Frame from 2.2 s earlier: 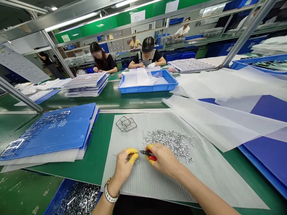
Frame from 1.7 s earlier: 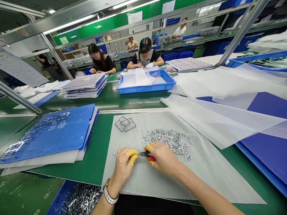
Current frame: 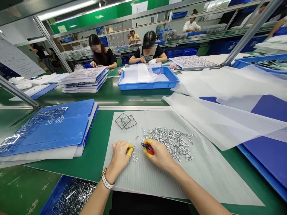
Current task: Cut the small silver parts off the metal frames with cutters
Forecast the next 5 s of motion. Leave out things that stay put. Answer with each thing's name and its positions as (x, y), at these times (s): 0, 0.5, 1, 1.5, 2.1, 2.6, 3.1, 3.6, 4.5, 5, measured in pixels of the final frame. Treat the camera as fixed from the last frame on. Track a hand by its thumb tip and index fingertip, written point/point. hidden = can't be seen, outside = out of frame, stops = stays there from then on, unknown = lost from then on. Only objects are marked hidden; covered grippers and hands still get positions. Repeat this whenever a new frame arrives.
red-handled cutters: (148, 148) (148, 149) (156, 153) (156, 155) (148, 149) (149, 148) (150, 148) (151, 147) (156, 150) (164, 176)
small silver part: hidden hidden hidden (136, 157) (140, 148) (141, 147) (143, 145) (143, 145) hidden hidden
left hand: (131, 148)/(134, 150) (130, 144)/(131, 144) (131, 147)/(134, 145) (135, 156)/(136, 156) (139, 146)/(140, 148) (139, 147)/(140, 149) (141, 147)/(142, 147) (142, 146)/(142, 145) (141, 147)/(142, 147) (125, 122)/(126, 123)
right hand: (146, 150)/(144, 146) (145, 150)/(144, 146) (149, 153)/(148, 152) (148, 156)/(147, 154) (141, 149)/(143, 148) (142, 149)/(143, 148) (143, 145)/(144, 147) (143, 145)/(144, 146) (148, 148)/(149, 150) (158, 180)/(153, 157)

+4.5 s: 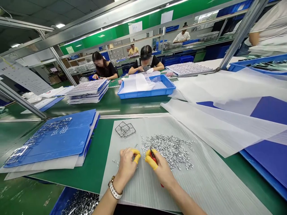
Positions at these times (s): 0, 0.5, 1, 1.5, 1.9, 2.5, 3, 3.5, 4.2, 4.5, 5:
red-handled cutters: (153, 158) (161, 186) (165, 164) (143, 150) (144, 151) (134, 178) (134, 159) (131, 160) (131, 160) (132, 160) (137, 153)
square metal frame with silver parts: (122, 129) (124, 129) (126, 129) (127, 147) (125, 149) (124, 157) (125, 158) (123, 158) (124, 158) (125, 157) (127, 158)
left hand: (139, 155)/(141, 156) (124, 131)/(125, 131) (125, 131)/(127, 131) (128, 157)/(133, 157) (130, 160)/(135, 157) (116, 143)/(128, 142) (115, 145)/(130, 142) (117, 147)/(128, 142) (117, 148)/(127, 142) (118, 147)/(127, 142) (119, 146)/(132, 144)
right hand: (145, 156)/(146, 158) (156, 190)/(151, 165) (156, 160)/(153, 157) (137, 149)/(137, 150) (137, 150)/(138, 149) (137, 169)/(131, 168) (133, 159)/(135, 155) (131, 160)/(133, 157) (131, 161)/(134, 158) (133, 161)/(135, 157) (136, 155)/(140, 151)

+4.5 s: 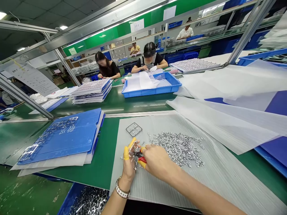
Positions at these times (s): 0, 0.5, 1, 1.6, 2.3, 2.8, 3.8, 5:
red-handled cutters: (141, 157) (146, 151) (146, 151) (147, 151) (147, 155) (146, 155) (144, 159) (150, 149)
left hand: (126, 145)/(135, 139) (128, 144)/(140, 142) (128, 145)/(141, 143) (126, 144)/(138, 141) (123, 141)/(137, 139) (123, 143)/(136, 139) (121, 141)/(134, 137) (129, 149)/(131, 135)
right hand: (142, 158)/(144, 155) (145, 152)/(148, 149) (146, 152)/(148, 150) (146, 153)/(150, 150) (148, 157)/(151, 154) (146, 157)/(151, 154) (144, 162)/(148, 157) (144, 151)/(148, 153)

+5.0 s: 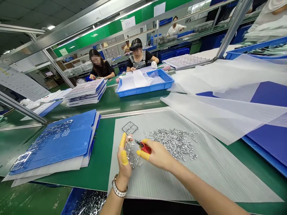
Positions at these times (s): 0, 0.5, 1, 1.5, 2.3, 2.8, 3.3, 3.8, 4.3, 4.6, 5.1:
red-handled cutters: (144, 147) (148, 143) (138, 162) (141, 150) (143, 149) (143, 149) (143, 149) (143, 150) (139, 154) stops
square metal frame with silver parts: (130, 150) (136, 139) (128, 151) (132, 155) (133, 156) (134, 155) stops
left hand: (124, 149)/(125, 135) (134, 152)/(125, 135) (114, 140)/(130, 137) (121, 143)/(135, 139) (121, 141)/(136, 140) (122, 142)/(137, 140) (124, 144)/(136, 140) (121, 143)/(135, 140) stops
right hand: (139, 150)/(143, 152) (141, 145)/(140, 144) (137, 163)/(133, 156) (141, 150)/(144, 149) (142, 152)/(146, 150) (142, 150)/(145, 149) (142, 150)/(146, 150) (143, 152)/(147, 150) (138, 156)/(142, 153) stops

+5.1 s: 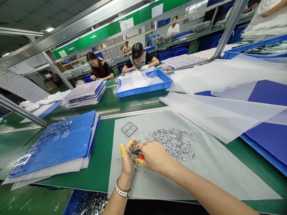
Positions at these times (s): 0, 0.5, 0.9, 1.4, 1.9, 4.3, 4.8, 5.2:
red-handled cutters: (139, 155) (139, 155) (140, 153) (140, 157) (139, 158) (139, 146) (139, 144) (139, 143)
left hand: (121, 143)/(135, 140) (122, 143)/(135, 140) (120, 142)/(134, 139) (117, 140)/(132, 137) (119, 142)/(132, 137) (64, 210)/(57, 213) unknown
right hand: (138, 157)/(143, 154) (139, 157)/(142, 153) (140, 155)/(144, 152) (140, 160)/(144, 156) (140, 160)/(144, 158) (142, 146)/(139, 144) (141, 144)/(137, 143) (142, 144)/(138, 144)

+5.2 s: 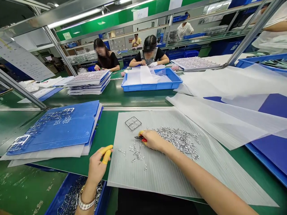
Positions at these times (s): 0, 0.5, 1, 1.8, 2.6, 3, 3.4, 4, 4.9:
red-handled cutters: (142, 138) (148, 134) (159, 141) (159, 140) (160, 139) (170, 154) (176, 168) (164, 171) (153, 147)
small silver part: hidden hidden hidden hidden hidden hidden hidden (146, 165) (146, 146)
left hand: (110, 152)/(111, 147) (136, 139)/(139, 138) (140, 139)/(143, 141) (143, 140)/(144, 140) (147, 143)/(146, 144) (144, 141)/(144, 143) (142, 145)/(143, 140) (142, 165)/(144, 166) (146, 145)/(145, 144)
right hand: (145, 139)/(141, 138) (149, 136)/(144, 134) (158, 144)/(154, 141) (154, 144)/(151, 139) (153, 140)/(152, 136) (164, 153)/(160, 150) (170, 170)/(162, 154) (161, 169)/(154, 161) (145, 147)/(148, 149)

